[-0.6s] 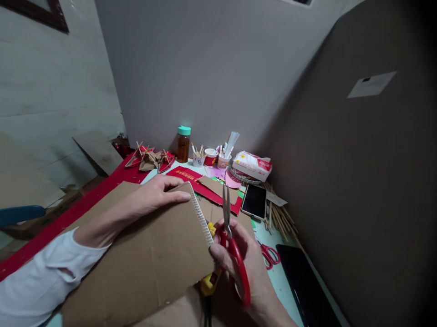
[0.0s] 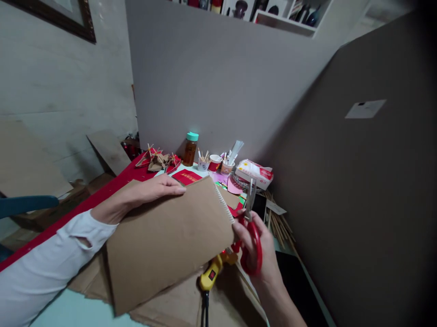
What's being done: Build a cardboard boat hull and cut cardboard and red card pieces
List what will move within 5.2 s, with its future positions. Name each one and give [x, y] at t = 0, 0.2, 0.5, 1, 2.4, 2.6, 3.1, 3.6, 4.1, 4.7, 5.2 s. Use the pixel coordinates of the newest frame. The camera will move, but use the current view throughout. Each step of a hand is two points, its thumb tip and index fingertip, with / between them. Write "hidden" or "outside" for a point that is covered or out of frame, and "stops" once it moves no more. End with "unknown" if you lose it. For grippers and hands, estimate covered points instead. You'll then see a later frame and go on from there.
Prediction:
cardboard sheet with one red printed side: [169, 241] [184, 243] [197, 245] [197, 240] [178, 172] [180, 175] [185, 174] [186, 176] [189, 183] [191, 186] [191, 189]
large red-handled scissors: [250, 229] [265, 225] [276, 223] [279, 224] [234, 243] [234, 244] [235, 245] [237, 241] [235, 241] [239, 242] [240, 243]
left hand: [191, 191]/[176, 203] [193, 198]/[187, 207] [206, 196]/[196, 207] [203, 188]/[198, 199] [159, 154]/[165, 157] [173, 160]/[170, 156] [182, 167]/[174, 152] [183, 170]/[174, 158] [187, 173]/[178, 160] [190, 178]/[181, 163] [190, 178]/[181, 165]
right hand: [231, 221]/[236, 217] [254, 211]/[257, 210] [267, 209]/[267, 207] [276, 207]/[272, 210] [221, 235]/[217, 229] [222, 232]/[216, 232] [221, 233]/[216, 226] [225, 228]/[220, 243] [221, 229]/[222, 242] [223, 228]/[225, 242] [225, 228]/[232, 251]

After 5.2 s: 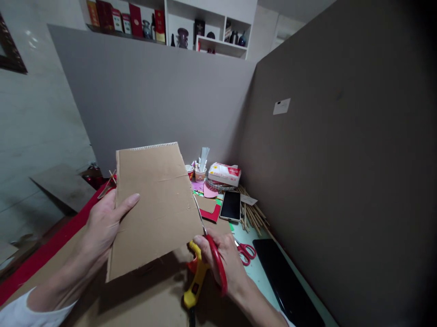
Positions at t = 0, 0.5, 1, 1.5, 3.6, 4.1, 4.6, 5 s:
cardboard sheet with one red printed side: [154, 207] [151, 204] [153, 206] [153, 211] [147, 199] [148, 201] [155, 207] [158, 209]
large red-handled scissors: [211, 245] [210, 246] [210, 247] [211, 247] [214, 236] [211, 244] [213, 247] [214, 245]
left hand: [149, 197]/[140, 186] [147, 198]/[139, 183] [149, 197]/[140, 186] [146, 197]/[137, 187] [141, 197]/[141, 185] [142, 200]/[141, 184] [149, 204]/[149, 189] [154, 206]/[152, 190]

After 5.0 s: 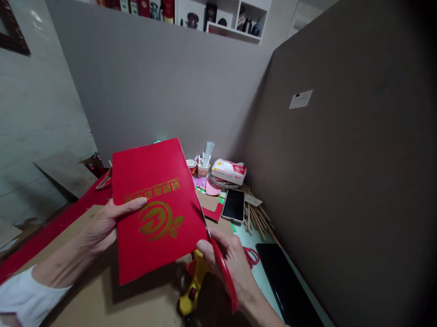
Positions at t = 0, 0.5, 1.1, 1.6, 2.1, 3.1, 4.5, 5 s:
cardboard sheet with one red printed side: [157, 205] [157, 205] [159, 208] [163, 211] [162, 212] [162, 213] [164, 219] [165, 220]
large red-handled scissors: [216, 250] [218, 248] [221, 245] [221, 245] [222, 244] [227, 244] stops
left hand: [153, 201]/[152, 184] [158, 203]/[157, 186] [157, 202]/[154, 180] [161, 206]/[157, 185] [161, 208]/[161, 188] [161, 210]/[155, 186] [166, 212]/[163, 189] [166, 215]/[162, 190]
right hand: [195, 238]/[198, 255] [198, 235]/[208, 257] [198, 233]/[206, 252] [199, 231]/[201, 244] [201, 230]/[204, 249] [205, 242]/[196, 223] [201, 234]/[217, 250] [205, 229]/[222, 253]

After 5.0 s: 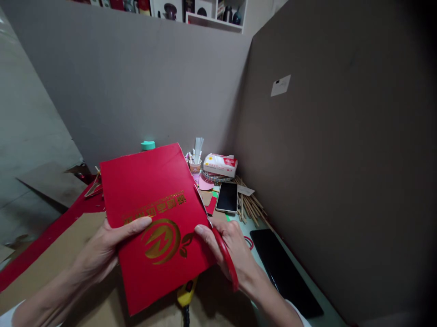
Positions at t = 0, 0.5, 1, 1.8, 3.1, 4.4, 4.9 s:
cardboard sheet with one red printed side: [155, 221] [161, 225] [165, 227] [170, 233] [164, 240] [83, 265] [96, 281]
large red-handled scissors: [218, 239] [221, 240] [222, 239] [224, 235] [235, 219] [218, 223] [226, 219]
left hand: [154, 215]/[150, 192] [159, 220]/[155, 195] [163, 223]/[162, 199] [168, 227]/[167, 202] [156, 222]/[169, 221] [51, 294]/[106, 260] unknown
right hand: [195, 224]/[213, 245] [196, 225]/[206, 241] [196, 224]/[209, 240] [199, 219]/[204, 223] [219, 203]/[219, 206] [221, 228]/[220, 215] [231, 227]/[227, 219]

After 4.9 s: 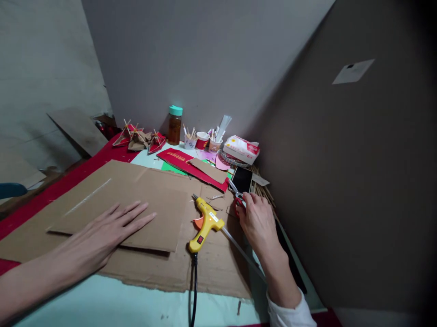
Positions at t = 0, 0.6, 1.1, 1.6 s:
cardboard sheet with one red printed side: [127, 212] [135, 228] [156, 239] [162, 238]
yellow hot glue gun: [206, 223] [206, 220] [222, 212] [228, 222]
right hand: [241, 206]/[239, 198] [226, 225]/[218, 215] [213, 249]/[204, 224] [188, 269]/[186, 240]

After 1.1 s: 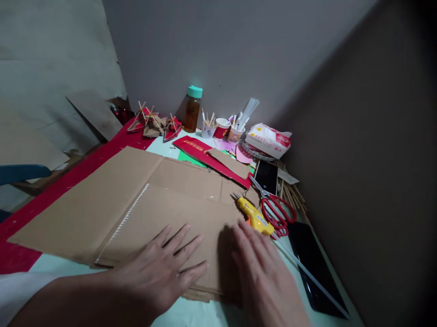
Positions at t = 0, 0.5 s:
left hand: [174, 277]/[207, 269] [170, 251]/[190, 215]
right hand: [239, 256]/[229, 227] [209, 271]/[206, 240]

